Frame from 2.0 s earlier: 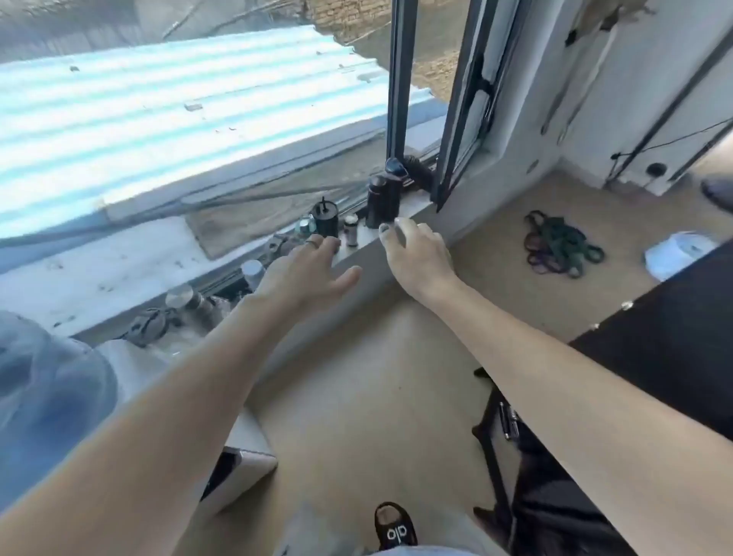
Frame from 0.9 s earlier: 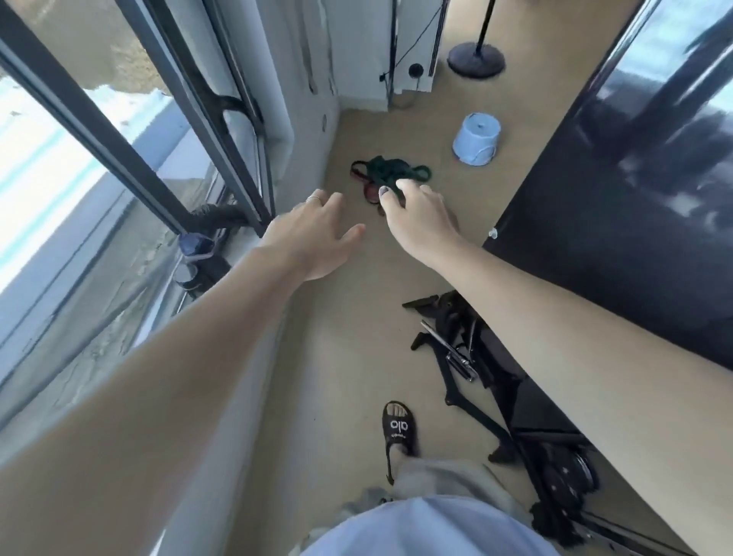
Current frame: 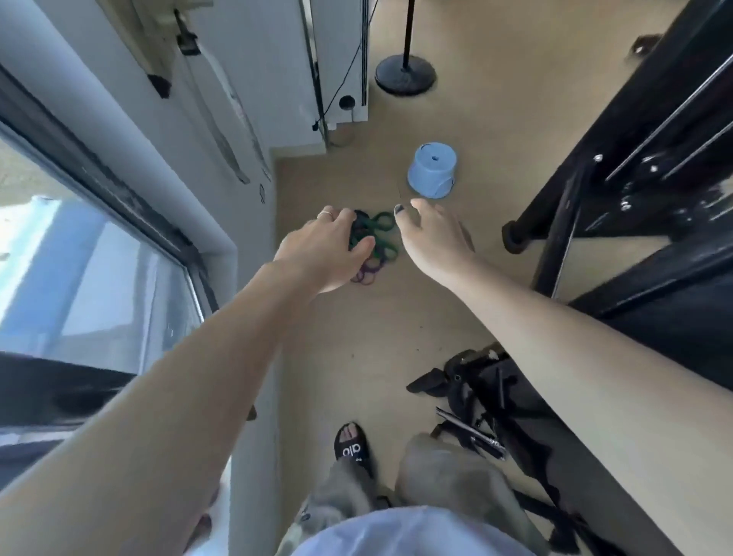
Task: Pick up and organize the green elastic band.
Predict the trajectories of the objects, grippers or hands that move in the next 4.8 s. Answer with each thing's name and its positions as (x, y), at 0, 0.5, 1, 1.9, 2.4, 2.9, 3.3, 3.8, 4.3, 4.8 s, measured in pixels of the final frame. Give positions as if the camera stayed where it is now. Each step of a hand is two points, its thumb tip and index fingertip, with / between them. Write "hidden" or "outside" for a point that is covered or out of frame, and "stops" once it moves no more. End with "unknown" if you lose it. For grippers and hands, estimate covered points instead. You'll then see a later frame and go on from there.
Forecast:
green elastic band: (376, 233) (376, 233) (376, 233) (376, 233) (376, 233) (376, 233) (376, 233) (357, 223) (359, 175) (364, 160)
left hand: (370, 235)/(349, 222) (374, 124)/(360, 117) (374, 50)/(363, 51) (347, 16)/(333, 27) (339, 53)/(331, 69) (339, 129)/(329, 140) (364, 200)/(356, 211) (368, 204)/(357, 214) (360, 168)/(347, 173) (356, 150)/(348, 157)
right hand: (403, 206)/(414, 198) (401, 104)/(408, 113) (402, 44)/(401, 58) (352, 5)/(361, 15) (331, 41)/(328, 53) (326, 129)/(323, 137) (358, 205)/(355, 210) (361, 213)/(361, 217) (350, 169)/(354, 169) (351, 148)/(349, 147)

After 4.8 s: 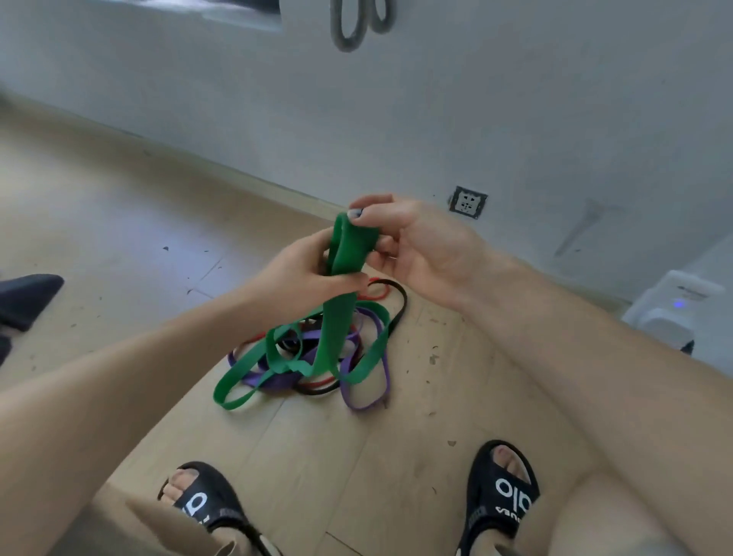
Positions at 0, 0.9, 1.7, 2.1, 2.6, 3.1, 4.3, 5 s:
green elastic band: (339, 307) (322, 315) (329, 306) (346, 259) (320, 305) (331, 239) (304, 311) (325, 249)
left hand: (374, 279)/(368, 255) (387, 296)/(379, 273) (371, 273)/(366, 261) (365, 277)/(352, 250) (370, 271)/(354, 246) (347, 266)/(322, 257) (325, 281)/(315, 270) (343, 291)/(317, 269)
right hand: (350, 223)/(353, 211) (360, 229)/(371, 255) (345, 208)/(347, 231) (427, 163)/(431, 173) (346, 209)/(346, 239) (395, 179)/(404, 208) (298, 230)/(324, 245) (326, 221)/(357, 246)

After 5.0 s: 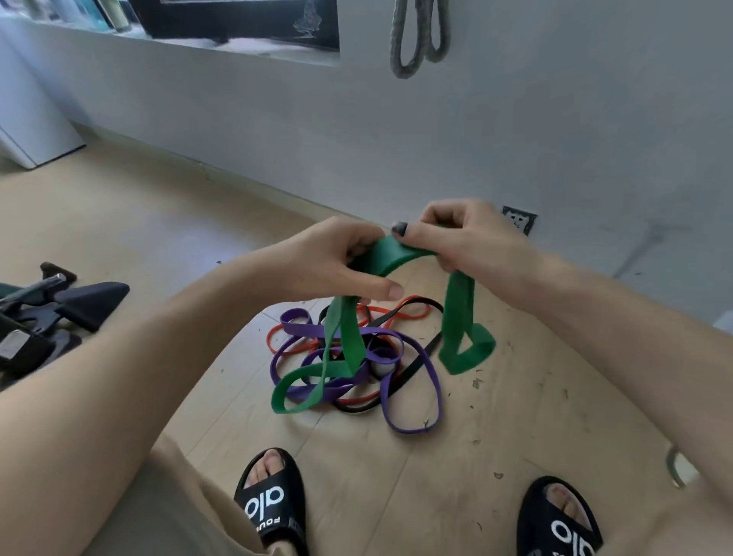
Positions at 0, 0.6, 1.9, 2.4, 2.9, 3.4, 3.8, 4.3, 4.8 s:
green elastic band: (378, 259) (389, 257) (415, 269) (450, 248) (455, 256) (464, 311) (480, 271) (504, 274) (496, 281)
left hand: (405, 294)/(376, 274) (419, 289)/(398, 270) (423, 291)/(409, 273) (398, 288)/(371, 278) (398, 298)/(387, 288) (403, 302)/(378, 290) (364, 317)/(367, 304) (340, 281)/(349, 271) (337, 310)/(346, 270)
right hand: (391, 225)/(418, 251) (393, 227)/(405, 271) (402, 235)/(417, 272) (443, 199)/(440, 245) (418, 222)/(462, 257) (399, 276)/(416, 291) (436, 237)/(460, 251) (473, 226)/(500, 234) (444, 251)/(463, 267)

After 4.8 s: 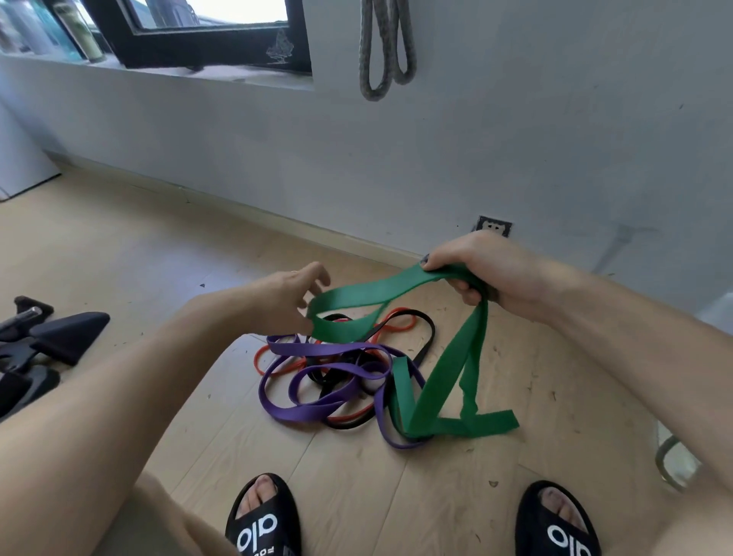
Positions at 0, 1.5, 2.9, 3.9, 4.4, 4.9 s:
green elastic band: (472, 292) (416, 282) (404, 233) (410, 237) (392, 256) (378, 261)
left hand: (320, 330)/(328, 289) (350, 338)/(339, 311) (368, 276)/(353, 265) (404, 277)/(383, 270) (370, 309)/(355, 303) (395, 304)/(379, 290)
right hand: (420, 267)/(438, 282) (420, 298)/(404, 264) (427, 258)/(423, 216) (419, 261)/(404, 220) (410, 268)/(409, 233) (380, 241)/(385, 220)

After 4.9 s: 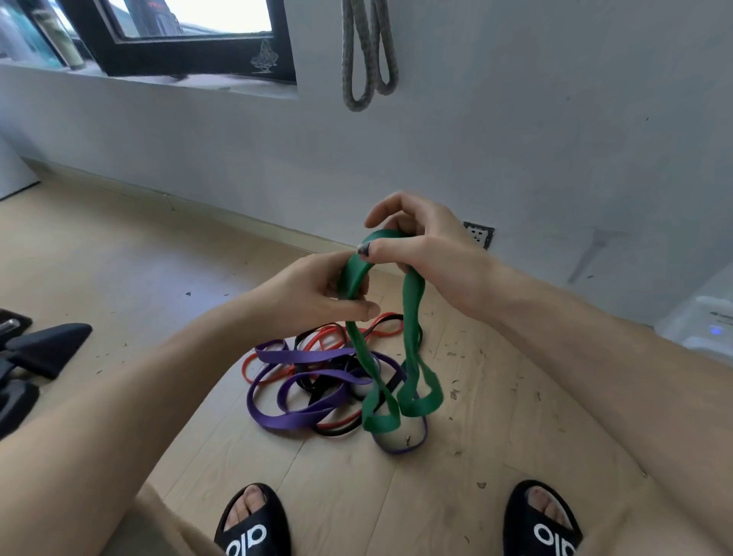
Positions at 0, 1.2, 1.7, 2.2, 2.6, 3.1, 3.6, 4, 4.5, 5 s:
green elastic band: (361, 269) (383, 282) (370, 290) (344, 323) (336, 332) (360, 270) (333, 294) (272, 335) (126, 372) (108, 416)
left hand: (378, 311)/(363, 297) (400, 301)/(394, 280) (389, 307)/(382, 291) (377, 296)/(365, 292) (371, 307)/(368, 286) (360, 330)/(352, 306) (308, 324)/(290, 327) (207, 373)/(204, 370) (60, 417)/(56, 429) (55, 456)/(55, 470)
right hand: (362, 250)/(367, 229) (409, 202)/(423, 196) (435, 192)/(447, 185) (407, 198)/(408, 185) (328, 275)/(341, 262) (400, 143)/(415, 175) (387, 291)/(384, 287) (341, 325)/(347, 306) (235, 339)/(229, 342) (195, 368)/(200, 361)

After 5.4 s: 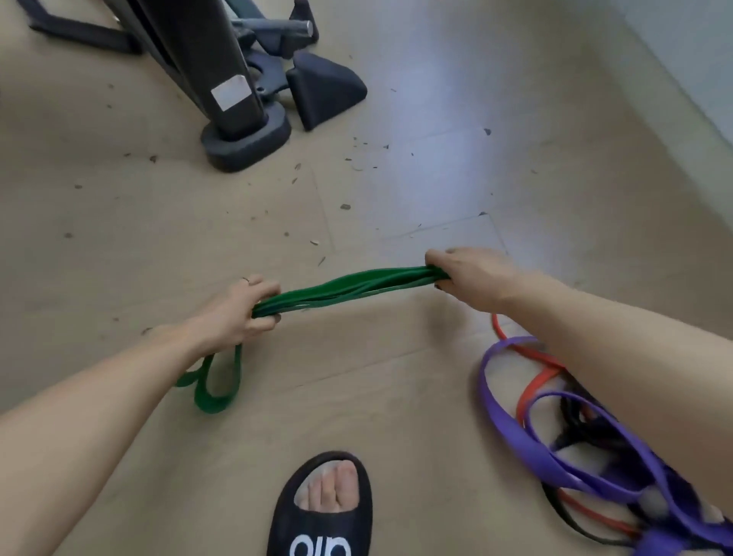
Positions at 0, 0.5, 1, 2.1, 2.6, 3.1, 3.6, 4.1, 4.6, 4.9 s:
green elastic band: (338, 289) (328, 295) (336, 293) (339, 278) (357, 273) (364, 270) (339, 273) (330, 285) stops
left hand: (277, 322)/(274, 314) (275, 353)/(258, 300) (239, 314)/(240, 296) (233, 335)/(232, 275) (366, 312)/(360, 244) (361, 284)/(359, 262) (327, 293)/(320, 247) (300, 309)/(288, 290) (271, 332)/(258, 277) (273, 337)/(262, 264)
right hand: (434, 275)/(434, 267) (430, 294)/(434, 262) (443, 272)/(446, 257) (465, 271)/(455, 233) (513, 312)/(511, 283) (443, 274)/(446, 226) (442, 259)/(448, 251) (444, 263)/(432, 254) (450, 274)/(433, 244) (440, 281)/(427, 234)

